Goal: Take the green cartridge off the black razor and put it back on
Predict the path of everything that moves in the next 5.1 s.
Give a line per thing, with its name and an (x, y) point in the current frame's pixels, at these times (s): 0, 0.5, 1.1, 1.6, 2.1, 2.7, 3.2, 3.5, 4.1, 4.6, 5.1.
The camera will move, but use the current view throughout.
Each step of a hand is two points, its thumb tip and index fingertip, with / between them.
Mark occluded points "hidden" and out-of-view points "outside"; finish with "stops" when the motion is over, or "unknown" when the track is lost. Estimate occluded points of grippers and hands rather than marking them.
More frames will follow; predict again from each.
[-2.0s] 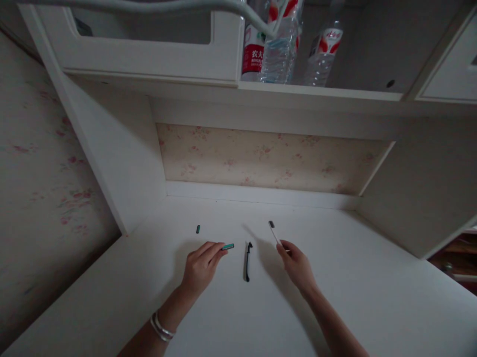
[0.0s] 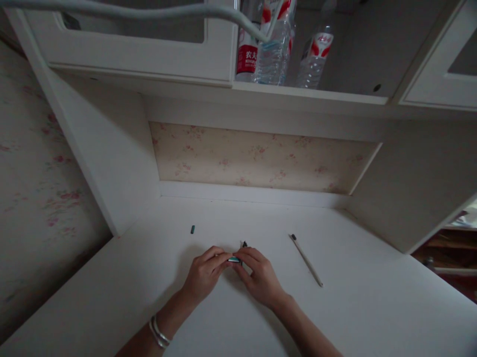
black razor handle: (244, 247) (244, 247) (244, 247) (244, 247) (244, 247) (244, 247) (249, 252) (252, 252) (239, 274) stops
green razor cartridge: (192, 229) (192, 229) (192, 229) (192, 229) (192, 229) (197, 224) (223, 235) (219, 241) (224, 244) (230, 247) (233, 251)
slim green razor cartridge piece: (235, 260) (267, 248) (314, 250) stops
left hand: (229, 263)/(234, 256) (235, 268)/(238, 255) (233, 267)/(240, 261) (223, 252)/(228, 250) (192, 235)/(194, 224) (201, 227)/(199, 224) (218, 237)/(227, 237) (213, 244)/(224, 241) (217, 246)/(229, 243) (224, 252)/(233, 244) (228, 257)/(235, 245)
right hand: (236, 265)/(231, 257) (270, 253)/(265, 250) (311, 251)/(314, 254) (317, 247)/(316, 250) (269, 258)/(266, 265) (250, 258)/(249, 268) (245, 252)/(246, 256) (248, 245)/(243, 246) (235, 261)/(232, 279) (238, 261)/(238, 279) (238, 260)/(237, 277)

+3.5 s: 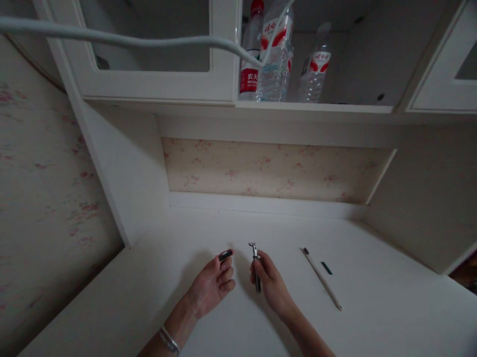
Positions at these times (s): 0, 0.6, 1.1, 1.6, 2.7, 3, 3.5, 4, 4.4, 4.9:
black razor handle: (256, 268) (241, 291) (244, 290) (244, 289) (250, 290) (253, 294) (252, 299) (252, 292) (254, 287) (245, 288)
green razor cartridge: (225, 255) (229, 258) (236, 262) (239, 265) (239, 269) (238, 270) (237, 277) (238, 271) (238, 262) (234, 260)
left hand: (219, 258)/(231, 254) (224, 259)/(235, 257) (230, 266)/(239, 258) (235, 272)/(242, 259) (234, 275)/(242, 265) (233, 278)/(243, 270) (233, 284)/(244, 282) (233, 277)/(243, 268) (231, 266)/(234, 258) (234, 264)/(236, 261)
right hand: (255, 260)/(251, 261) (242, 277)/(239, 297) (245, 276)/(245, 297) (245, 276)/(244, 294) (244, 274)/(244, 294) (244, 274)/(243, 295) (243, 278)/(239, 300) (246, 273)/(238, 292) (244, 277)/(238, 276) (241, 273)/(233, 274)

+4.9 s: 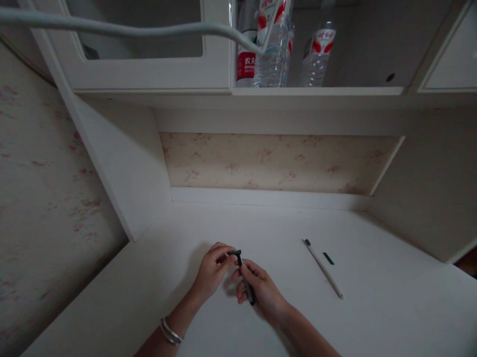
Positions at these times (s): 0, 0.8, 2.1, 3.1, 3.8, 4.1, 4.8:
black razor handle: (245, 279) (280, 251) (323, 259) (321, 264) stops
green razor cartridge: (235, 252) (271, 230) (310, 239) (305, 245) stops
left hand: (235, 256)/(237, 253) (236, 257)/(236, 248) (240, 262)/(242, 257) (235, 288)/(246, 285) (240, 287)/(248, 287) stops
right hand: (243, 264)/(235, 265) (275, 246)/(274, 240) (319, 254)/(317, 253) (246, 295)/(232, 288) (246, 296)/(232, 294) stops

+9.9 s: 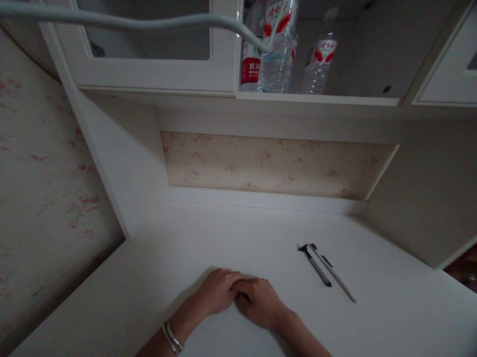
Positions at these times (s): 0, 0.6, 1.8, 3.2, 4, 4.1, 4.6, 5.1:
black razor handle: (317, 267) (317, 267) (317, 267) (317, 267) (317, 267) (317, 267) (317, 267) (311, 255)
right hand: (243, 297)/(229, 296) (243, 297)/(229, 295) (243, 297)/(229, 296) (243, 297)/(230, 296) (243, 297)/(231, 296) (243, 297)/(231, 296) (248, 285)/(240, 289) (310, 249)/(313, 252)

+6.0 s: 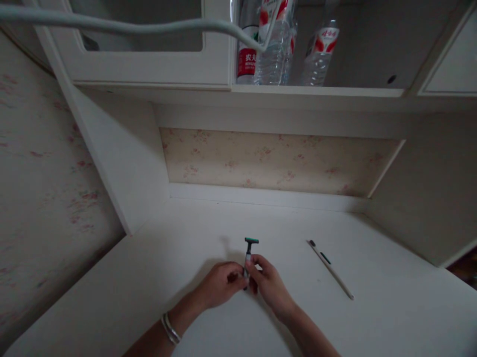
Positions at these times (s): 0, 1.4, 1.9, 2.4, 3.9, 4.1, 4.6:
white toothbrush with dark bristles: (330, 269) (312, 261) (238, 243) (238, 250) (189, 229) stops
black razor handle: (247, 266) (181, 228) stops
green razor cartridge: (252, 240) (185, 214) stops
slim green razor cartridge piece: (326, 258) (326, 258) (326, 258) (326, 258) (326, 258) (326, 258) (313, 253)
left hand: (246, 280)/(243, 283) (186, 233)/(181, 232) (191, 228)/(189, 226) (240, 269)/(233, 274) (189, 232)/(186, 237) stops
right hand: (248, 260)/(248, 268) (311, 259)/(315, 269) (239, 241)/(241, 251) (238, 252)/(238, 267) (333, 267)/(321, 251) (334, 267)/(322, 253) (316, 261)/(311, 254)

